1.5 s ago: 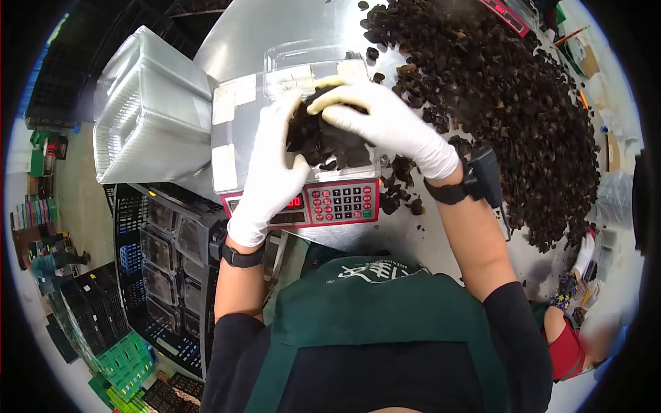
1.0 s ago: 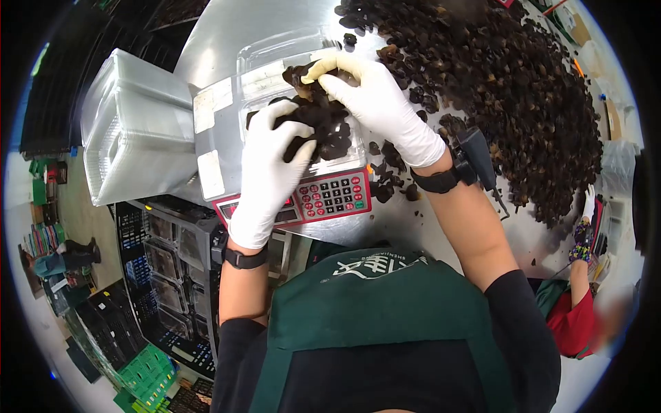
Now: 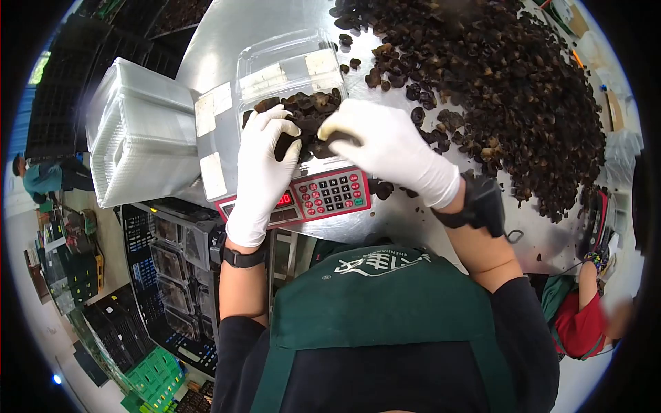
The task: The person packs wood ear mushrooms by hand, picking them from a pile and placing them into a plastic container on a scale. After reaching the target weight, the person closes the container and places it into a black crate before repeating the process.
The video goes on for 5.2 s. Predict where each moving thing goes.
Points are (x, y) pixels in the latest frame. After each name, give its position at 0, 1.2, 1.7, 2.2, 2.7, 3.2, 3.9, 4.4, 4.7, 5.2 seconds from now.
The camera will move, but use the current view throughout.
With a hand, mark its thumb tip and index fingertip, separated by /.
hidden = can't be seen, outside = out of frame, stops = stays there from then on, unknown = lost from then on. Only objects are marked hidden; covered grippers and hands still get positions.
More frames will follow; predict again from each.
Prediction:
clear plastic clamshell container: (294, 101) (289, 105) (289, 105) (289, 105) (284, 98) (295, 127) (292, 121) (287, 113) (296, 128) (298, 126)
small bunch of wood ear mushrooms: (336, 142) (328, 140) (424, 153) (409, 185) (447, 168) hidden hidden hidden hidden hidden
left hand: (295, 144)/(292, 133) (308, 146)/(294, 139) (206, 149)/(203, 132) (220, 85)/(216, 75) (227, 78)/(210, 59) (247, 176)/(234, 137) (226, 150)/(207, 114) (208, 122)/(199, 96) (217, 150)/(224, 132) (249, 169)/(240, 137)
right hand: (336, 145)/(334, 134) (325, 147)/(332, 145) (415, 140)/(408, 139) (402, 162)/(386, 168) (435, 149)/(428, 151) (359, 137)/(359, 147) (360, 96)/(360, 96) (316, 87)/(327, 83) (367, 79)/(364, 107) (351, 143)/(350, 155)

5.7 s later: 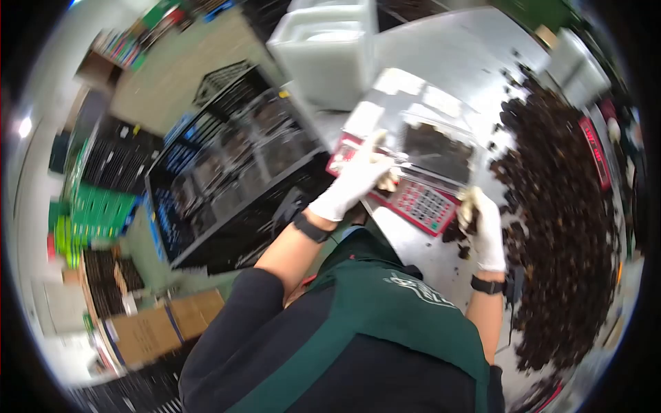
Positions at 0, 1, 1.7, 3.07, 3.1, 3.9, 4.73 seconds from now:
clear plastic clamshell container: (436, 153) (244, 188) hidden hidden hidden hidden hidden
small bunch of wood ear mushrooms: (470, 219) (378, 180) (443, 283) hidden hidden hidden hidden
handful of wood ear mushrooms: hidden hidden hidden hidden hidden (541, 240) (445, 152)
left hand: (392, 160)/(386, 137) (228, 179)/(232, 184) (332, 48)/(322, 42) (437, 178)/(457, 159) (438, 178)/(457, 159) (420, 145)/(431, 127) (435, 172)/(446, 122)
right hand: (475, 189)/(460, 202) (372, 152)/(359, 163) (450, 262)/(437, 259) (537, 252)/(555, 243) (535, 250)/(555, 239) (556, 236)/(551, 217) (482, 149)/(488, 137)

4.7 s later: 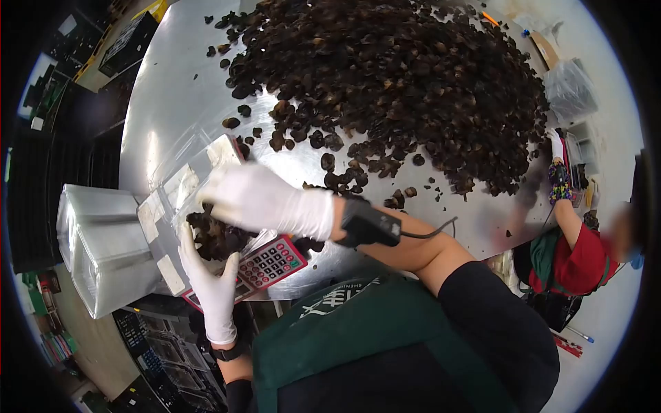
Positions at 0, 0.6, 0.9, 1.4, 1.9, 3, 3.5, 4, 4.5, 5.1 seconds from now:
handful of wood ear mushrooms: (219, 233) (228, 223) (228, 223) (228, 223) hidden hidden hidden hidden hidden hidden
handful of wood ear mushrooms: hidden hidden (364, 92) (320, 115) (212, 232) (216, 224) (216, 224) hidden hidden hidden
small clump of wood ear mushrooms: hidden hidden hidden hidden hidden (284, 115) (230, 171) (197, 226) hidden hidden
left hand: (234, 257)/(186, 226) (226, 260)/(195, 222) (226, 258)/(197, 222) (233, 254)/(189, 219) (227, 249)/(178, 222) (161, 270)/(123, 261) (170, 274)/(135, 262) (194, 271)/(160, 250) (168, 267)/(132, 248) (158, 192)/(135, 180)
right hand: (225, 203)/(214, 188) (343, 102)/(338, 84) (353, 84)/(352, 78) (308, 100)/(294, 102) (221, 243)/(187, 215) (285, 115)/(274, 109) (232, 184)/(210, 169) (217, 223)/(183, 228) (231, 203)/(193, 202) (240, 186)/(216, 175)

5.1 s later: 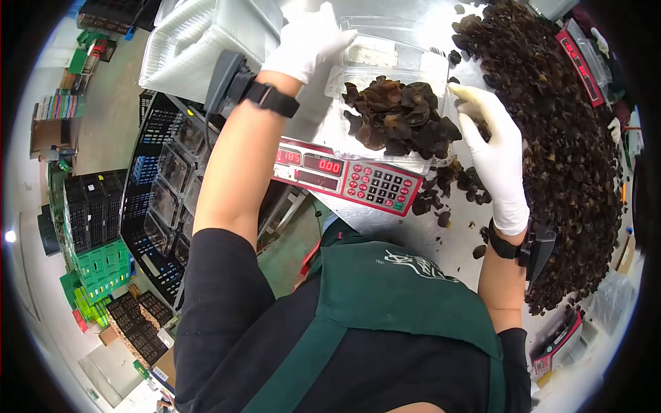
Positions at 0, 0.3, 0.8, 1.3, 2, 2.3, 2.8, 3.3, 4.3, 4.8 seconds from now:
clear plastic clamshell container: (393, 98) (388, 94) (390, 92) (389, 93) (401, 109) (401, 138) (380, 129) (385, 101) stops
small bunch of wood ear mushrooms: (442, 134) (442, 134) (509, 148) (489, 188) (454, 184) (457, 209) (442, 204) hidden hidden hidden
left hand: (344, 34)/(326, 5) (342, 29)/outside (345, 25)/outside (348, 18)/outside (352, 124)/(350, 91) (343, 177)/(332, 132) (321, 174)/(305, 129) (346, 116)/(355, 99) (400, 230)/(414, 227) (366, 161)/(381, 152)
right hand: (466, 117)/(458, 88) (464, 145)/(462, 116) (516, 155)/(505, 123) (500, 164)/(482, 160) (455, 157)/(440, 170) (451, 181)/(443, 196) (440, 179)/(424, 189) (435, 190)/(428, 188) (467, 322)/(464, 324) (470, 174)/(472, 147)

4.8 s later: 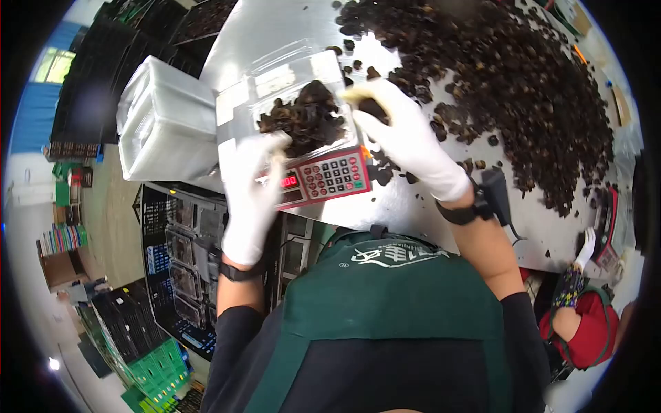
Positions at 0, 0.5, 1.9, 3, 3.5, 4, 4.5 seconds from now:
clear plastic clamshell container: (297, 105) (297, 105) (297, 105) (294, 187) (270, 236) (172, 288) (215, 294)
left hand: (280, 152)/(284, 140) (231, 79)/(223, 75) (260, 176)/(257, 154) (260, 241)/(236, 205) (234, 253)/(235, 230) (166, 304)/(168, 295) (201, 282)/(198, 290)
right hand: (358, 113)/(348, 94) (356, 81)/(343, 65) (362, 123)/(362, 101) (349, 191)/(334, 161) (322, 211)/(304, 188) (326, 192)/(317, 178) (335, 196)/(322, 188)

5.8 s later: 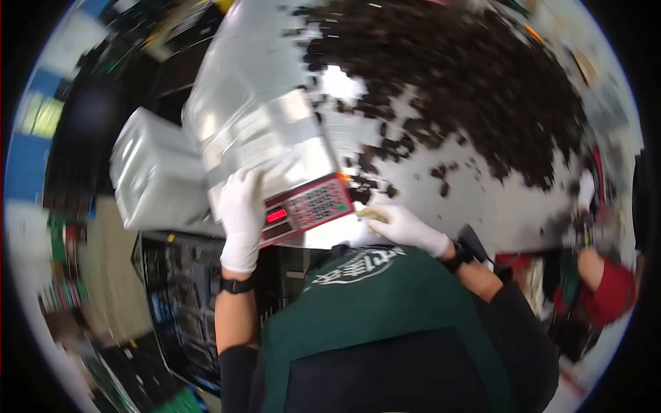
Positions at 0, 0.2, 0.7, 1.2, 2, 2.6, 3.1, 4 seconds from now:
clear plastic clamshell container: (243, 134) (266, 143) stops
handful of wood ear mushrooms: hidden hidden hidden hidden (410, 97) (363, 104) (256, 151) (286, 156)
left hand: (257, 181)/(259, 173) (276, 190)/(277, 171) (324, 229)/(329, 209) (324, 233)/(328, 213) (299, 221)/(303, 203) (250, 188)/(235, 168) (257, 191)/(225, 171) (276, 178)/(261, 148)
right hand: (372, 223)/(360, 214) (403, 213)/(396, 200) (424, 172)/(422, 159) (410, 135)/(409, 123) (410, 98)/(409, 93) (348, 74)/(333, 85) (246, 161)/(236, 152) (372, 114)/(371, 79)

